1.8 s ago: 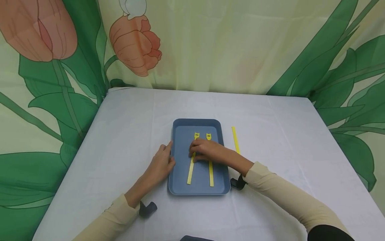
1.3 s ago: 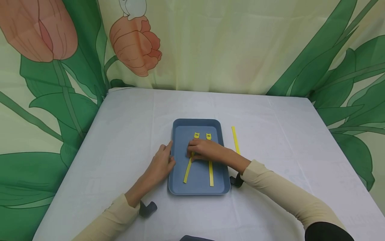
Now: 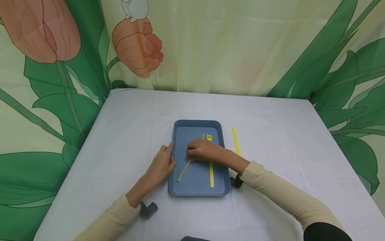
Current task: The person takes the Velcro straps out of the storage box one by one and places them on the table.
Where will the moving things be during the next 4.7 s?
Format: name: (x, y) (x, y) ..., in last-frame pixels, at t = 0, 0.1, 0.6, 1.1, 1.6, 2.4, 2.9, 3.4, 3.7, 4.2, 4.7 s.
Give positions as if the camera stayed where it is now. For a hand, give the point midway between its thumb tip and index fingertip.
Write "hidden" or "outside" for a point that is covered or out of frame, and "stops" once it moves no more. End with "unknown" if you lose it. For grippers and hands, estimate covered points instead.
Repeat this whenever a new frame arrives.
yellow Velcro strap: (191, 159) (191, 158) (193, 157) (196, 154) (199, 151) (209, 147) (216, 143) (225, 139) (227, 139) (231, 136) (237, 135)
right hand: (191, 162) (191, 161) (194, 158) (197, 156) (201, 153) (212, 149) (219, 145) (228, 142) (230, 141) (233, 139) (237, 136)

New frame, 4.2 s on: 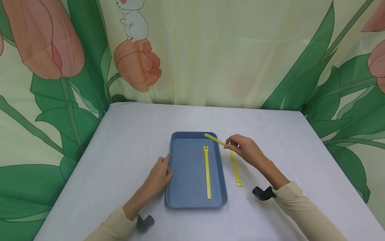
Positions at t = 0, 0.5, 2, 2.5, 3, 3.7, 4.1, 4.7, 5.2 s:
yellow Velcro strap: (226, 145) (233, 144) (245, 153) (246, 158) (245, 159) stops
right hand: (228, 148) (232, 145) (244, 150) (246, 155) (246, 158) (246, 158) (247, 158) (246, 151) (240, 149)

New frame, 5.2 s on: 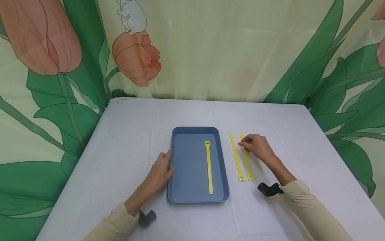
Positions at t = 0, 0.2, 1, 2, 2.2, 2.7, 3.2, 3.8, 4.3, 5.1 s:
right hand: (242, 145) (240, 145) (232, 143) (219, 144) (218, 145) (217, 145) (216, 145) (212, 149) (210, 156) (210, 165)

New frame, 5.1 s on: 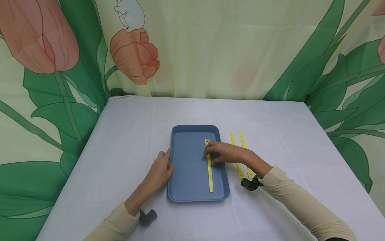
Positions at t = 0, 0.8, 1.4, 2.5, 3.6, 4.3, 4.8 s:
yellow Velcro strap: (209, 165) (210, 165) (208, 165) (204, 163) (203, 163) (202, 162) (202, 159)

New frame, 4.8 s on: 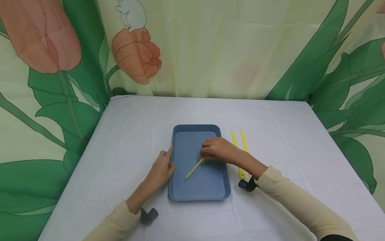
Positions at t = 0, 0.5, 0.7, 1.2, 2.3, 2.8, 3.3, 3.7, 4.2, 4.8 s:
yellow Velcro strap: (203, 159) (204, 154) (206, 150) (210, 151) (217, 149) (220, 147) (223, 146) (225, 146) (228, 145) (232, 143)
right hand: (204, 161) (206, 156) (208, 153) (212, 154) (219, 152) (222, 151) (224, 150) (226, 149) (229, 148) (234, 146)

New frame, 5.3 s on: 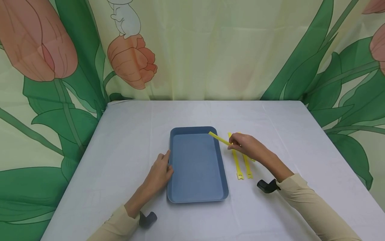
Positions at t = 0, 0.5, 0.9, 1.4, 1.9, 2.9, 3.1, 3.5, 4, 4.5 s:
yellow Velcro strap: (232, 145) (236, 145) (241, 145) (245, 146) (248, 147) (253, 151) (254, 152) stops
right hand: (232, 148) (237, 147) (240, 145) (245, 145) (248, 146) (253, 148) stops

